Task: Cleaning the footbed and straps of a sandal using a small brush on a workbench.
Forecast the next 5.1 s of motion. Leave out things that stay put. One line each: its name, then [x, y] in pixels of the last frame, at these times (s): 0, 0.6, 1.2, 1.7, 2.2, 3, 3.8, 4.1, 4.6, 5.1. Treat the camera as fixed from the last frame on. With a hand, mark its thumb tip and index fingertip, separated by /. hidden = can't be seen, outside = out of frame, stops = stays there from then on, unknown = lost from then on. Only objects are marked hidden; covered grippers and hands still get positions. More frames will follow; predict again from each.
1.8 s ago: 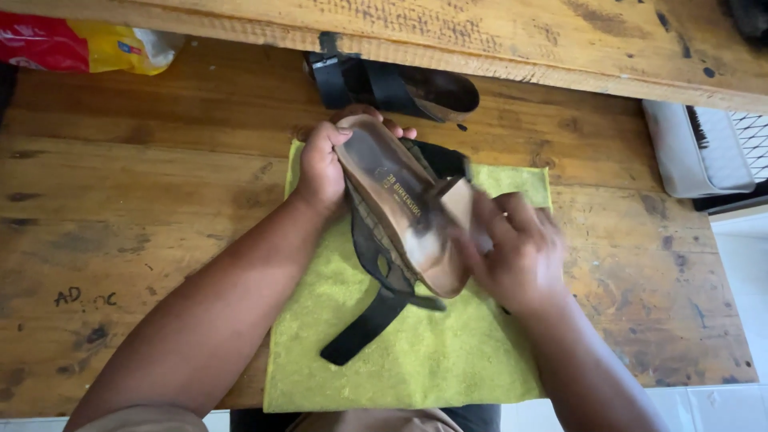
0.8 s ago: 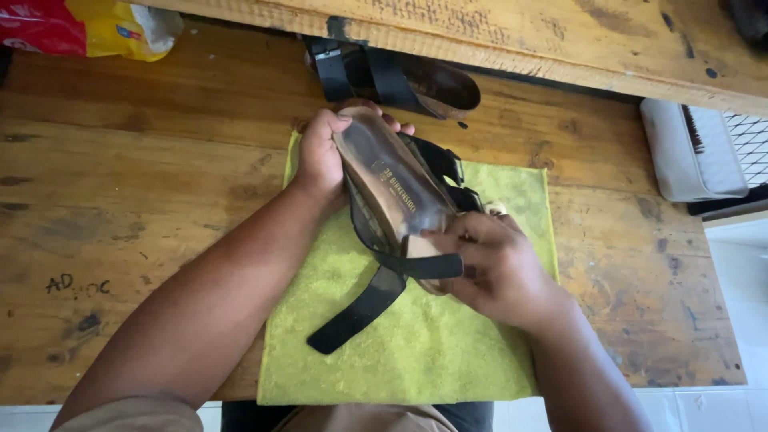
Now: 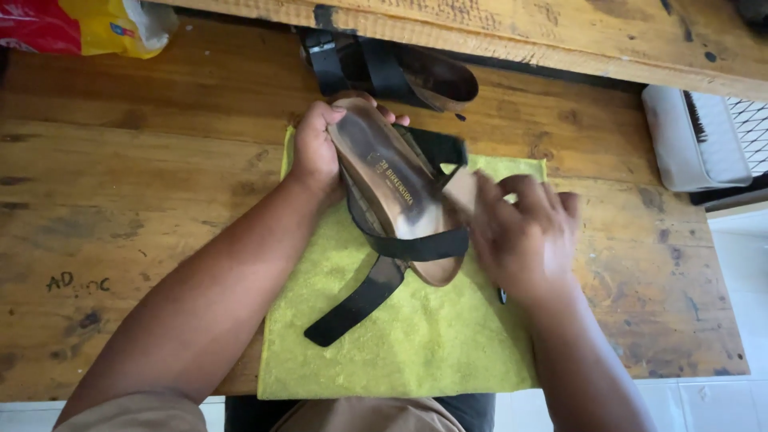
black-strapped sandal with brown footbed: [394, 192] [397, 190] [396, 189] [389, 194] [386, 207] stops
wooden block brush: [462, 192] [465, 190] [467, 186] [534, 173] [519, 187] stops
small black-handled brush: [502, 293] [502, 293] [502, 293] [502, 293] [502, 293] [502, 293] [502, 293] [502, 293] [502, 293] [514, 245]
left hand: [342, 107]/[377, 99] [343, 104]/[376, 98] [340, 105]/[376, 98] [329, 100]/[369, 94] [342, 111]/[381, 119] [349, 110]/[386, 120] stops
right hand: [471, 222]/[469, 191] [480, 219]/[471, 192] [480, 212]/[478, 181] [535, 186]/[547, 169] [527, 193]/[534, 184] outside unknown

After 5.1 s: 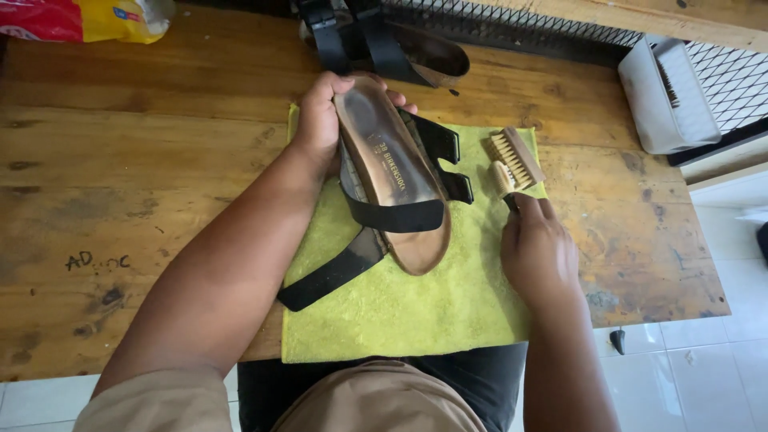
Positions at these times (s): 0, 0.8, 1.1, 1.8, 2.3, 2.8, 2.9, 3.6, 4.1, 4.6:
black-strapped sandal with brown footbed: [391, 174] [391, 175] [392, 176] [390, 173] [388, 172] [385, 180] [387, 180] [388, 187] [389, 185] [386, 192]
small black-handled brush: [510, 200] [453, 230] [437, 227] [410, 247] [407, 254] [441, 180] [443, 184] [370, 207] [385, 177] [371, 218]
left hand: [350, 82]/[385, 90] [352, 82]/[385, 91] [352, 80]/[384, 90] [349, 78]/[384, 90] [341, 74]/[379, 89] [353, 76]/[385, 98] [358, 76]/[391, 99] [380, 73]/[394, 94] [367, 80]/[394, 95] [370, 82]/[390, 94]
right hand: [515, 218]/[516, 199] [460, 249]/[459, 216] [446, 247]/[443, 224] [417, 285]/[413, 239] [418, 288]/[408, 250] [468, 198]/[452, 179] [466, 191]/[462, 186] [355, 149]/[383, 148] [371, 135]/[390, 142] [356, 155]/[376, 156]

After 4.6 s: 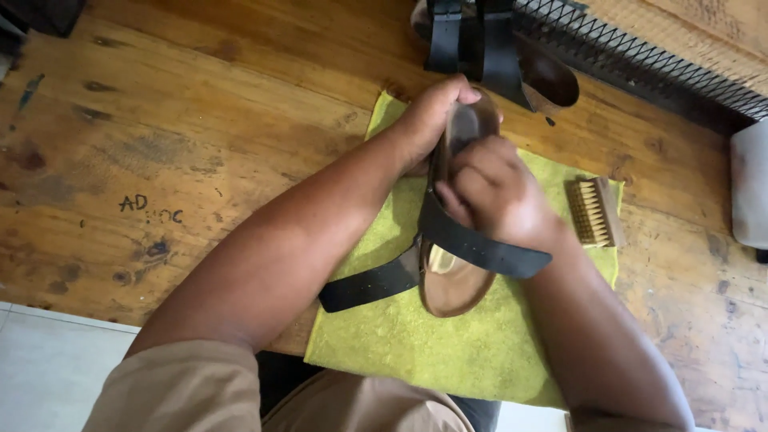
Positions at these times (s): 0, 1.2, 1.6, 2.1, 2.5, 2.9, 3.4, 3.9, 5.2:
small black-handled brush: [446, 250] [447, 249] [476, 197] [445, 250] [475, 194] [468, 207] [477, 195] [449, 251] [472, 205]
left hand: [475, 93]/[492, 111] [475, 93]/[492, 112] [477, 95]/[471, 105] [476, 95]/[491, 116] [476, 92]/[484, 107] [490, 94]/[492, 111] stops
right hand: [447, 175]/[465, 181] [448, 170]/[470, 181] [475, 146]/[490, 155] [454, 169]/[475, 183] [474, 145]/[488, 154] [472, 150]/[489, 172] [474, 148]/[496, 169] [452, 174]/[471, 192] [467, 149]/[488, 173]

